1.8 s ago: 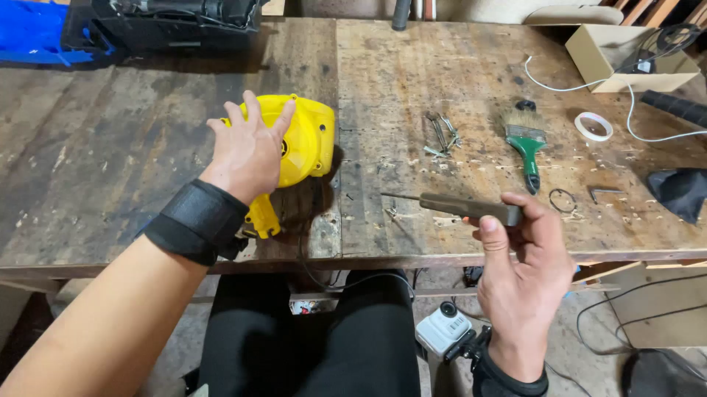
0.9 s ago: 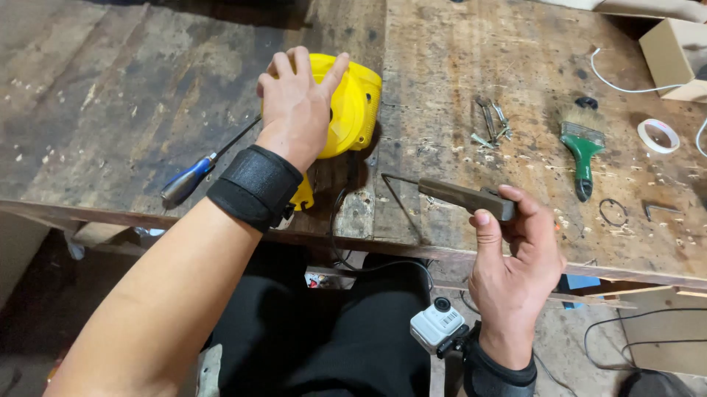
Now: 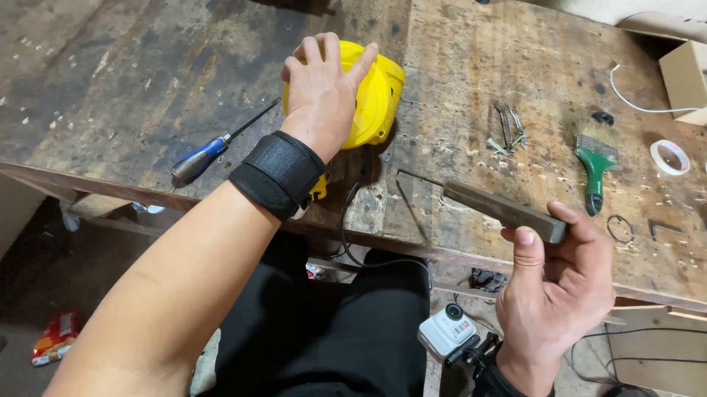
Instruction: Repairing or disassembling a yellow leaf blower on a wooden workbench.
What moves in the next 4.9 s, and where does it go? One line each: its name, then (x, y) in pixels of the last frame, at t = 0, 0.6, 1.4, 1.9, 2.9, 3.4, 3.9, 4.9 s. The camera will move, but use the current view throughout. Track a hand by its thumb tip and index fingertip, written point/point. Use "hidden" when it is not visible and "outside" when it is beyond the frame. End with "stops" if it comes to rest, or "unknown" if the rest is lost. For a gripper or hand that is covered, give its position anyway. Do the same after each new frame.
yellow leaf blower: (348, 101) (347, 102) (343, 92) (353, 85) (353, 86) hidden hidden (350, 85)
long screwdriver with grey-brown handle: (486, 204) (505, 211) (503, 182) (488, 178) (484, 174) (483, 175) (483, 183) (489, 184)
small black screw: (398, 173) (389, 155) (388, 94) (382, 93) (380, 93) (380, 93) (373, 108) (377, 104)
left hand: (337, 105)/(370, 40) (334, 103)/(369, 41) (317, 139)/(348, 21) (322, 119)/(359, 13) (320, 106)/(340, 56) unknown
right hand: (527, 226)/(556, 212) (563, 249)/(590, 244) (551, 251)/(596, 237) (536, 242)/(574, 230) (534, 239)/(570, 226) (533, 237)/(568, 224) (538, 241)/(570, 227) (548, 247)/(579, 233)

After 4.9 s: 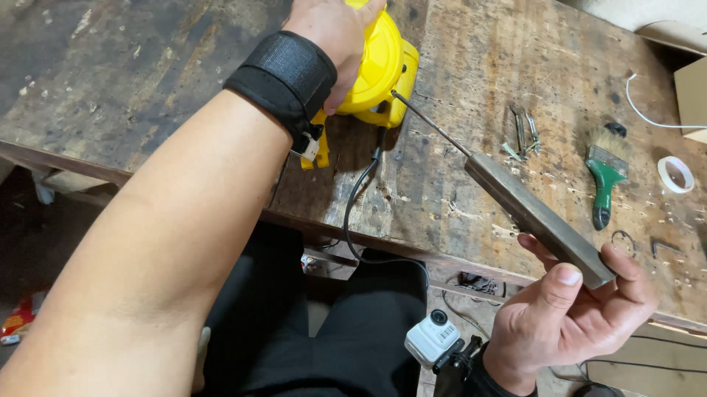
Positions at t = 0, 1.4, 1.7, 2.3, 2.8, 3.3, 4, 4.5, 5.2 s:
yellow leaf blower: (362, 71) (360, 73) (355, 75) (352, 87) (358, 86) (357, 86) (353, 90) (355, 83) (351, 81)
long screwdriver with grey-brown handle: (513, 196) (509, 206) (506, 214) (540, 222) (523, 207) (540, 209) (528, 177) (545, 175) (537, 174)
small black screw: (393, 95) (389, 106) (385, 116) (436, 151) (442, 161) (447, 147) (400, 100) (420, 95) (407, 92)
left hand: (320, 97)/outside (319, 110)/outside (319, 115)/outside (333, 133)/(363, 6) (334, 140)/(364, 4) (335, 141)/(363, 4) (335, 140)/(364, 9) (336, 145)/(366, 8) (332, 142)/(364, 4)
right hand: (575, 271)/(607, 258) (565, 278)/(600, 266) (566, 280)/(602, 266) (596, 267)/(631, 259) (560, 233)/(585, 228) (585, 245)/(613, 240) (587, 239)/(628, 221) (608, 235)/(640, 221) (604, 232)/(637, 218)

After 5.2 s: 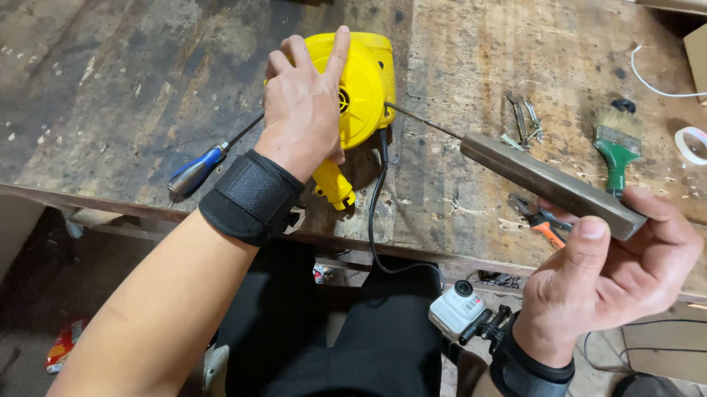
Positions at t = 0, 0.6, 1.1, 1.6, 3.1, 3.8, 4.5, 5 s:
right hand: (593, 224)/(630, 206) (611, 226)/(637, 209) (607, 224)/(637, 207) (610, 228)/(640, 209) (602, 230)/(639, 209) (598, 228)/(632, 209) (594, 225)/(631, 206) (594, 234)/(629, 215)

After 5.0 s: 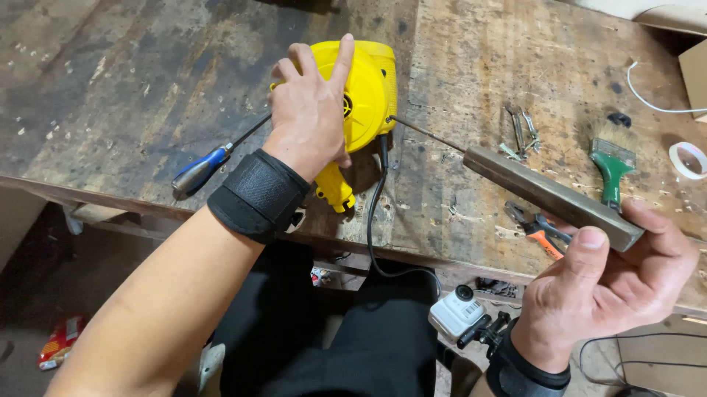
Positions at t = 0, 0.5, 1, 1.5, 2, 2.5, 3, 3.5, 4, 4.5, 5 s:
long screwdriver with grey-brown handle: (524, 183) (527, 181) (526, 182) (524, 182) (529, 188) (531, 187) (526, 188) (515, 191) (503, 182) (514, 183) (515, 182)
left hand: (338, 164)/(344, 34) (359, 155)/(350, 34) (377, 129)/(384, 123) (377, 131)/(384, 124) (377, 131)/(387, 125) (378, 127)/(389, 125) (379, 125)/(390, 124) (381, 126)/(391, 126) (383, 123)/(387, 124) (385, 131)/(393, 127) (384, 127)/(393, 125)
right hand: (591, 239)/(625, 221) (599, 230)/(630, 214) (600, 226)/(631, 212) (598, 227)/(629, 214) (606, 234)/(638, 221) (607, 233)/(641, 216) (598, 232)/(631, 217) (569, 234)/(630, 209) (541, 212)/(595, 197) (557, 205)/(619, 210) (573, 216)/(627, 220)

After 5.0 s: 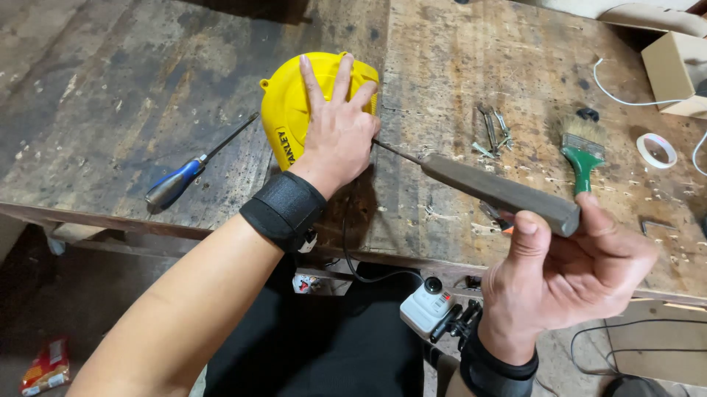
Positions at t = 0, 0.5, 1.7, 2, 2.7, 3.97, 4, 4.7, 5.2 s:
long screwdriver with grey-brown handle: (478, 185) (480, 185) (456, 198) (456, 198) (452, 197) (455, 199) (454, 199) (448, 199) (449, 197)
right hand: (530, 215)/(579, 216) (540, 220)/(594, 212) (499, 232)/(564, 248) (509, 243)/(560, 243) (501, 248)/(553, 256) (500, 238)/(555, 236) (500, 237)/(556, 236) (493, 237)/(539, 227) (496, 235)/(546, 223)

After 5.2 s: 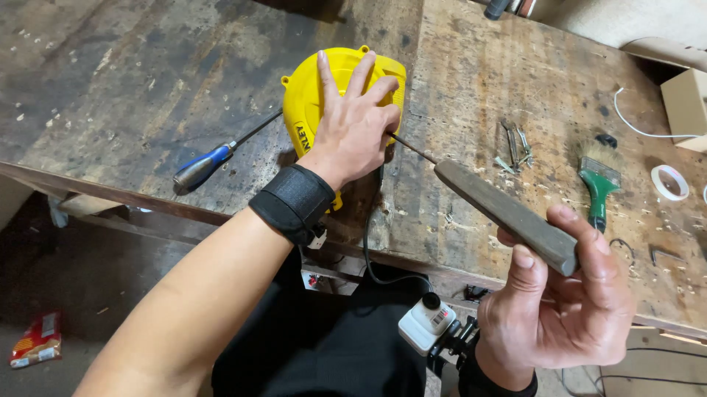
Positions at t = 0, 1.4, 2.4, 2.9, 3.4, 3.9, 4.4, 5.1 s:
right hand: (533, 247)/(590, 240) (511, 248)/(573, 255) (541, 247)/(598, 257) (537, 251)/(578, 275) (539, 251)/(579, 264) (543, 261)/(574, 265) (532, 261)/(577, 266) (530, 254)/(581, 265)

